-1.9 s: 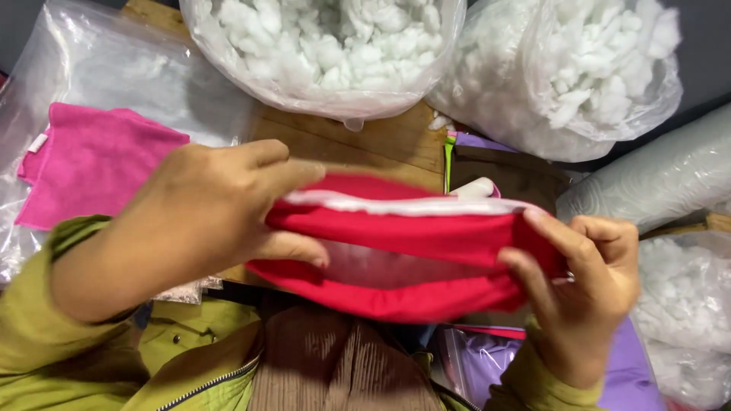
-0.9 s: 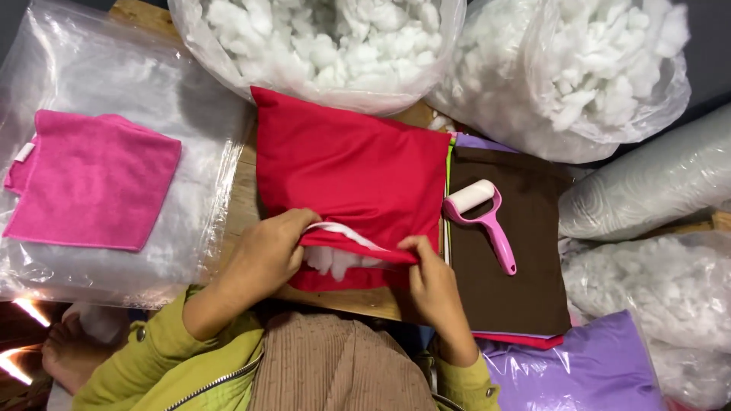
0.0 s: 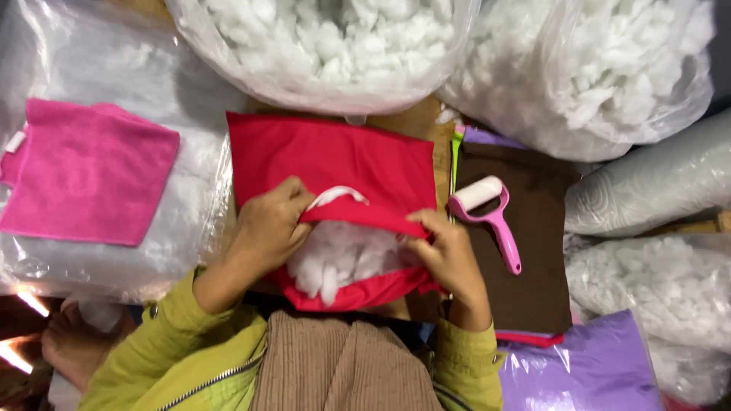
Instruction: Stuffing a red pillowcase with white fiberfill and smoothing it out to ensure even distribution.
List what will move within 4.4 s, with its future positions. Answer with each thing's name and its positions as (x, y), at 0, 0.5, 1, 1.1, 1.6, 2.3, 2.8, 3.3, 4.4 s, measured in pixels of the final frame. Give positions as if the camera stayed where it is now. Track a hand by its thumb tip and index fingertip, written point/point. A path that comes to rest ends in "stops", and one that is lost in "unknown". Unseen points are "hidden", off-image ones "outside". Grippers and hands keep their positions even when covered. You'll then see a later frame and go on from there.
handful of white fiberfill: hidden hidden hidden hidden outside outside (368, 212) (355, 223) (355, 215)
left hand: (311, 216)/(307, 214) (322, 159)/(321, 137) (325, 156)/(332, 120) (330, 123)/(332, 83) outside (334, 19)/(324, 25) (331, 220)/(352, 201) (340, 238)/(353, 204) (373, 243)/(371, 182)
right hand: (400, 239)/(401, 219) (412, 170)/(413, 166) (409, 175)/(410, 132) (401, 155)/(402, 111) outside (407, 46)/(407, 30) (392, 241)/(398, 181) (357, 230)/(356, 197) (363, 201)/(364, 165)

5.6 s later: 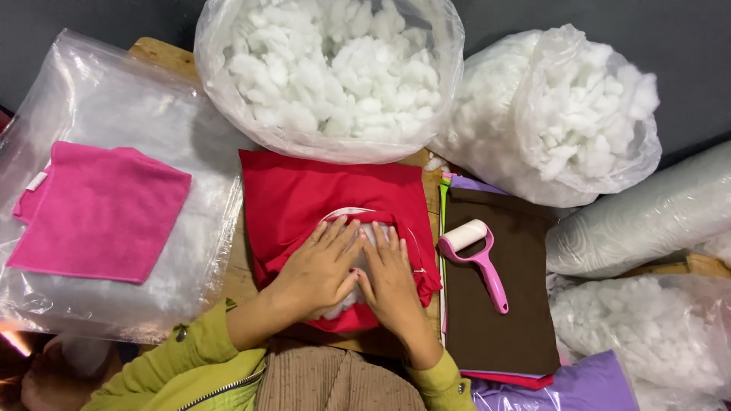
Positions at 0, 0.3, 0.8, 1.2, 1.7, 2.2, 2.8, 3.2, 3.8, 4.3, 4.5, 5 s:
red pillowcase: (339, 228) (339, 228) (339, 228) (339, 228) (339, 228) (339, 228) (339, 228) (339, 228) (340, 234) (385, 248) (444, 247) (471, 179)
handful of white fiberfill: hidden hidden (347, 83) (391, 88) (365, 257) (364, 253) (358, 254) (355, 259) hidden hidden hidden hidden
left hand: (356, 273)/(364, 232) (332, 153)/(329, 91) (326, 101)/(331, 99) (347, 112)/(371, 89) (345, 275)/(351, 269) (372, 283)/(366, 235) (367, 273)/(368, 236) (380, 285)/(366, 229) (301, 262)/(301, 248) (274, 188)/(281, 194) (252, 148)/(283, 114) (286, 56)/(295, 76)
right hand: (355, 270)/(360, 234) (359, 171)/(361, 124) (368, 94)/(360, 87) (428, 97)/(432, 92) (384, 290)/(389, 258) (362, 258)/(373, 225) (362, 259)/(369, 226) (356, 259)/(369, 222) (416, 279)/(429, 251) (510, 246)/(522, 227) (644, 253)/(653, 237) (676, 206)/(664, 200)

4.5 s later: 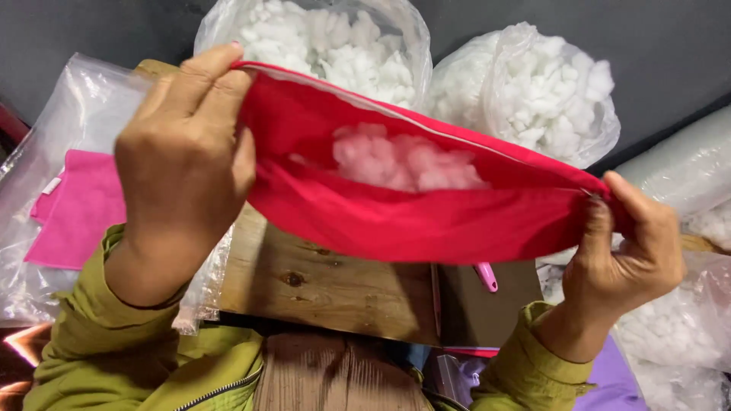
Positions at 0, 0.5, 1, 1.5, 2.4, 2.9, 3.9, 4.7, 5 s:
red pillowcase: (411, 194) (432, 138) (330, 234) (331, 238) (331, 227) (331, 226) (330, 208) stops
left hand: (241, 113)/(265, 82) (267, 39)/(275, 56) (245, 306)/(257, 294) (330, 254)/(325, 221) (288, 302)/(286, 281) (276, 251)/(278, 258) (326, 142)/(328, 117) (327, 87)/(333, 61) (329, 101)/(334, 75)
right hand: (582, 187)/(587, 173) (610, 150)/(601, 147) (430, 302)/(426, 300) (349, 254)/(351, 223) (394, 303)/(399, 262) (437, 264)/(437, 266) (377, 138)/(381, 121) (376, 89)/(369, 49) (388, 77)/(377, 56)

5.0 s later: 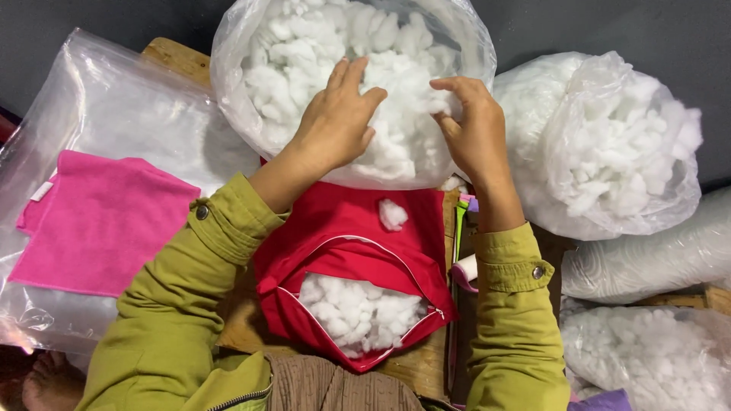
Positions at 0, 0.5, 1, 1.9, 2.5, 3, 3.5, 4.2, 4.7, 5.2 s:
handful of white fiberfill: (405, 105) (402, 131) (414, 145) (358, 317) (365, 326) (372, 326) (372, 326) (363, 321) (361, 303) (363, 310)
small white fiberfill tuft: (393, 213) (393, 213) (393, 213) (393, 213) (393, 213) (393, 213) (409, 236) hidden hidden hidden
left hand: (365, 130)/(375, 100) (379, 155)/(389, 118) (379, 136)/(381, 133) (355, 350)/(361, 306) (345, 351)/(364, 304) (381, 250)/(388, 234) (400, 219)/(396, 225) (360, 366)/(369, 308) (357, 314)/(365, 271) (336, 316)/(341, 275)
right hand: (441, 114)/(433, 89) (401, 166)/(406, 104) (441, 147)/(437, 133) (361, 336)/(367, 299) (383, 344)/(380, 308) (421, 300)/(419, 266) (414, 231)/(418, 229) (362, 356)/(384, 301) (362, 316)/(374, 273) (387, 329)/(398, 293)

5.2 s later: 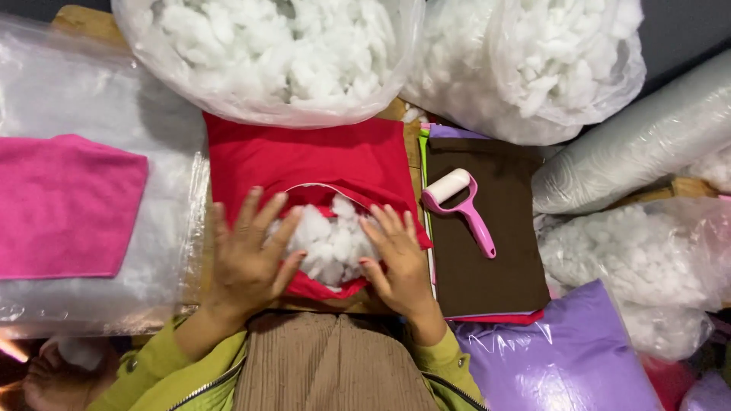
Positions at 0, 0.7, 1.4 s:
red pillowcase: (314, 196) (318, 205) (291, 236)
left hand: (304, 248)/(299, 206) (189, 228)/(200, 217) (369, 333)/(366, 327)
right hand: (358, 254)/(362, 216) (458, 233)/(467, 222) (395, 285)/(404, 271)

